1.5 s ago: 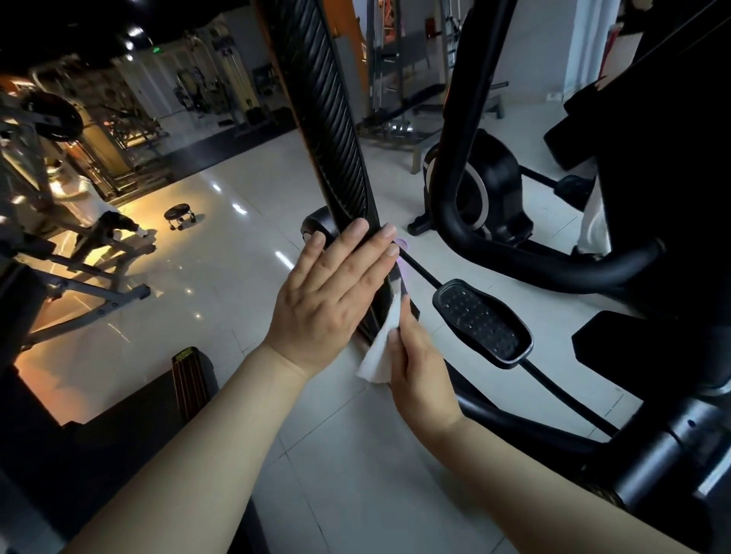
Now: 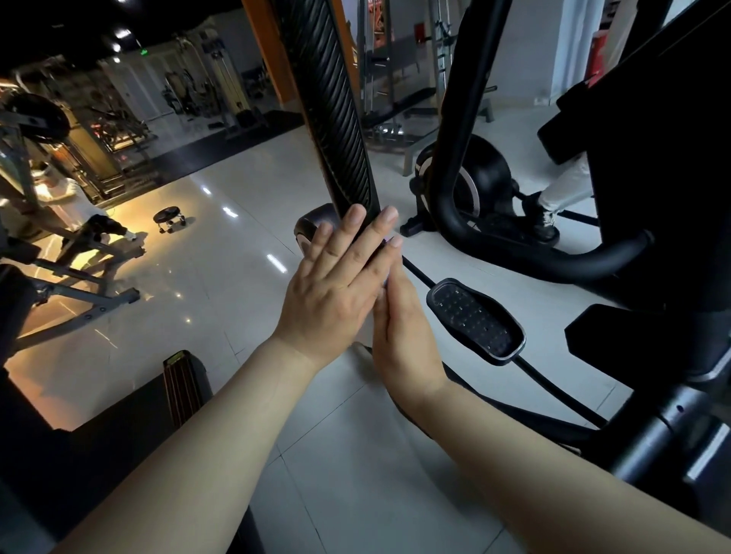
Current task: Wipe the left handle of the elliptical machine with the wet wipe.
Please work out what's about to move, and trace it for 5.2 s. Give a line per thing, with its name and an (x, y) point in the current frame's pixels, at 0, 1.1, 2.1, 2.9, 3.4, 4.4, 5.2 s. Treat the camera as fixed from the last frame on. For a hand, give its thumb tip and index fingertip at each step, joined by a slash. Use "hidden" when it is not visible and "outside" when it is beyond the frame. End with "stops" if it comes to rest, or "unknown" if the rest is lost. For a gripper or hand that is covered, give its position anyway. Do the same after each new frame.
white wet wipe: hidden (457, 384) (537, 432) (509, 412) (535, 432) (444, 390) (388, 254)
left hand: (371, 257)/(387, 225) (393, 353)/(415, 328) (458, 412)/(472, 390) (559, 456)/(554, 416) (514, 434)/(521, 406) (425, 381)/(437, 365) (386, 275)/(400, 228)
right hand: (379, 283)/(387, 243) (462, 401)/(467, 364) (554, 435)/(544, 386) (581, 428)/(559, 388) (559, 432)/(549, 401) (520, 414)/(517, 394) (412, 342)/(388, 321)

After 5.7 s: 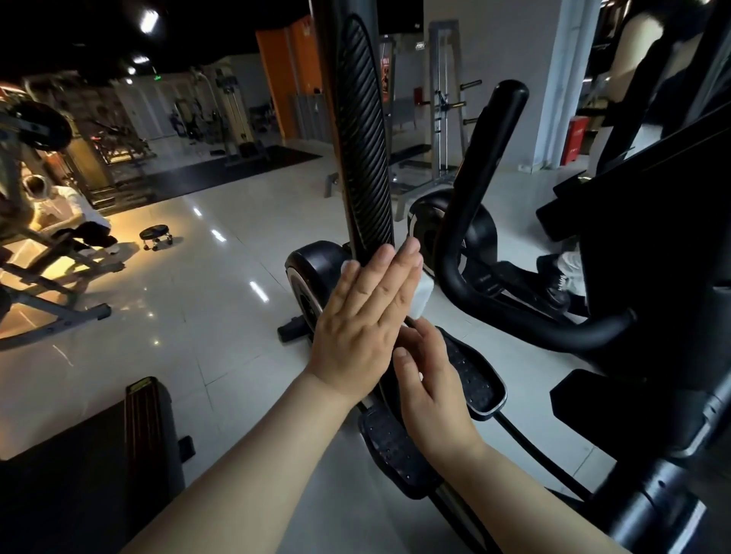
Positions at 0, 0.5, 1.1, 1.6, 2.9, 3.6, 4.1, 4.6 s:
white wet wipe: (419, 294) (399, 233) (407, 158) (410, 127) outside outside outside outside
left hand: (388, 292)/(407, 249) (376, 209)/(390, 192) (374, 162)/(387, 142) (376, 110)/(391, 70) outside outside outside outside
right hand: (403, 353)/(396, 321) (398, 313)/(397, 272) (399, 232)/(387, 192) (405, 221)/(437, 168) outside outside outside outside

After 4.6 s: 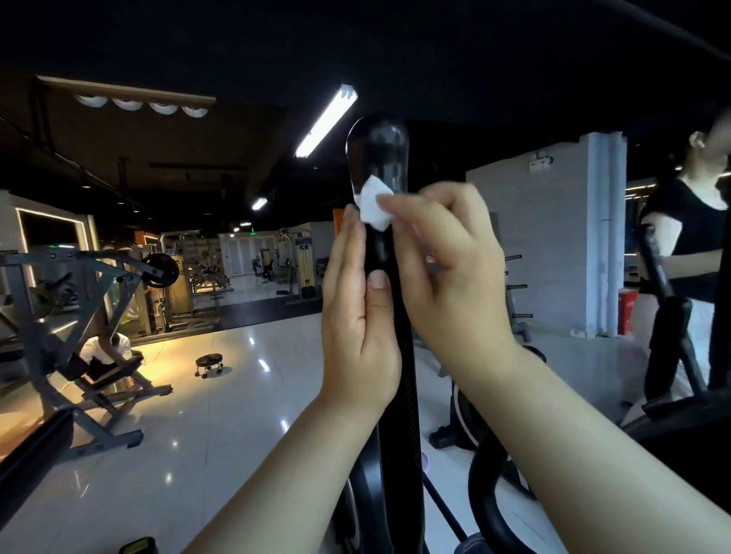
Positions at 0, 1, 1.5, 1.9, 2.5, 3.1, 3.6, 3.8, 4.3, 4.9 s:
white wet wipe: (373, 202) (406, 360) (412, 372) (411, 409) (403, 408) (419, 481) (417, 500) (414, 483) (425, 530) (423, 534)
left hand: (374, 272)/(353, 219) (373, 346)/(362, 296) (380, 357)/(367, 308) (373, 389)/(366, 340) (376, 404)/(368, 352) (378, 434)/(371, 384) (381, 460)/(373, 411) (382, 470)/(372, 420) (388, 488)/(375, 435) (395, 512)/(376, 455)
right hand: (412, 222)/(395, 199) (424, 390)/(416, 354) (429, 383)/(434, 345) (424, 433)/(425, 400) (426, 429)/(428, 391) (427, 507)/(419, 480) (434, 522)/(425, 501) (427, 515)/(422, 491) (425, 553)/(425, 547) outside/(432, 553)

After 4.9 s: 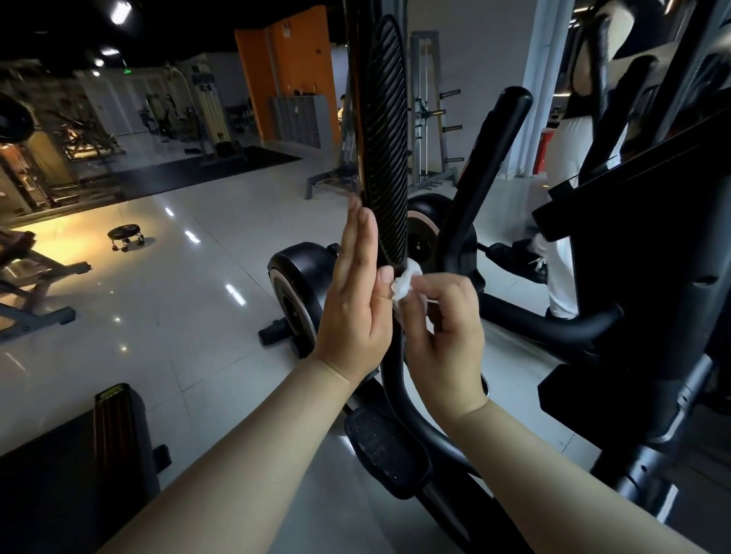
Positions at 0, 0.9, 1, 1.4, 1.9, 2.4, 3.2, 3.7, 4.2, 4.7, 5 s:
white wet wipe: (404, 280) (407, 313) (407, 340) (406, 338) (409, 361) (406, 374) (418, 417) (432, 433) (446, 448) (468, 461) (460, 454)
left hand: (379, 262)/(356, 209) (381, 302)/(363, 255) (382, 304)/(364, 258) (385, 323)/(365, 278) (394, 350)/(396, 313) (394, 361)/(401, 332) (406, 400)/(421, 378) (413, 419)/(426, 402) (419, 433)/(428, 418) (428, 438)/(435, 420) (437, 439)/(437, 420)
right hand: (415, 297)/(414, 291) (408, 335)/(405, 330) (404, 360)/(401, 358) (405, 359)/(401, 358) (406, 378)/(400, 376) (407, 384)/(398, 360) (425, 431)/(422, 400) (428, 441)/(423, 403) (461, 468)/(453, 435) (478, 485)/(475, 440) (465, 470)/(470, 444)

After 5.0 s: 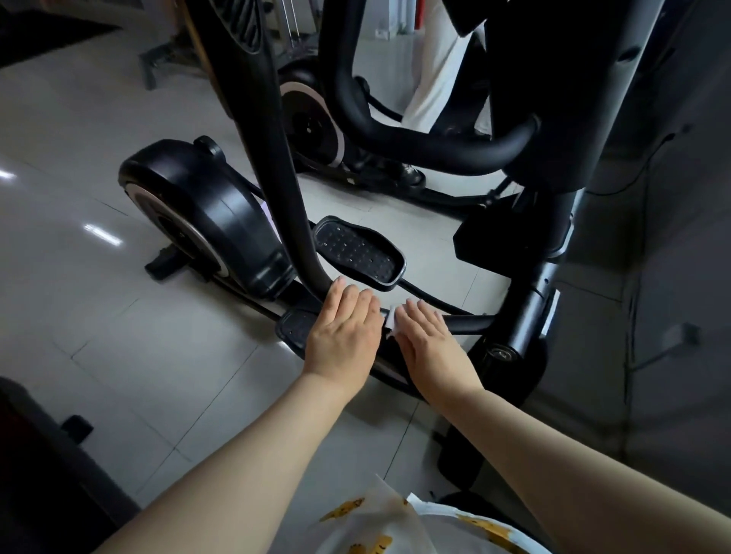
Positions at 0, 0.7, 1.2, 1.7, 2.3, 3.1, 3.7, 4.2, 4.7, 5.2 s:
white wet wipe: (393, 320) (419, 322) (434, 325) (475, 312) (437, 315) (377, 312) (336, 279) (303, 176) (294, 112) outside
left hand: (368, 313)/(365, 294) (392, 326)/(391, 304) (402, 332)/(402, 308) (416, 331)/(410, 310) (433, 324)/(422, 291) (371, 330)/(383, 302) (321, 302)/(340, 264) (291, 203)/(312, 157) (269, 141)/(290, 78) outside
right hand: (400, 332)/(401, 307) (443, 328)/(419, 302) (460, 329)/(432, 298) (496, 316)/(472, 305) (443, 335)/(436, 294) (434, 329)/(418, 307) (368, 318)/(351, 290) (321, 278)/(308, 253) (315, 200)/(288, 196) (286, 98)/(265, 53)

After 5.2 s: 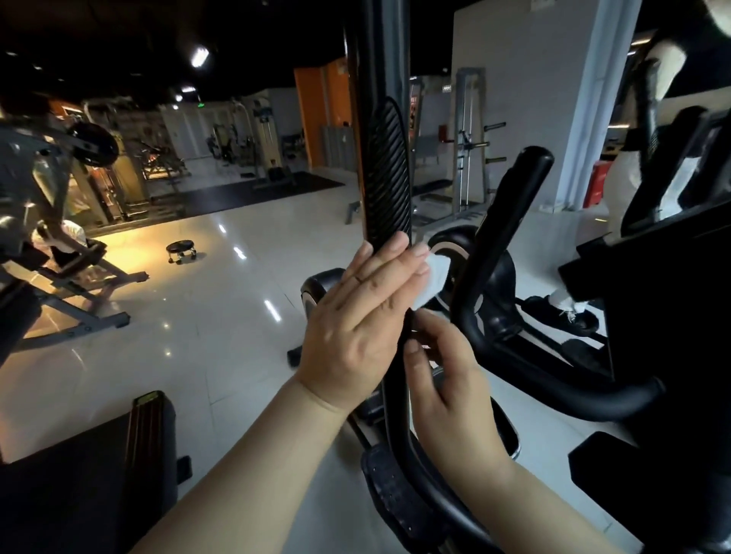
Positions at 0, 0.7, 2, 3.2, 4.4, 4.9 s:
white wet wipe: (429, 280) (415, 142) outside outside outside outside
left hand: (396, 278)/(416, 253) (365, 143)/(384, 128) outside outside outside outside
right hand: (412, 345)/(408, 316) (427, 251)/(420, 218) outside outside outside outside

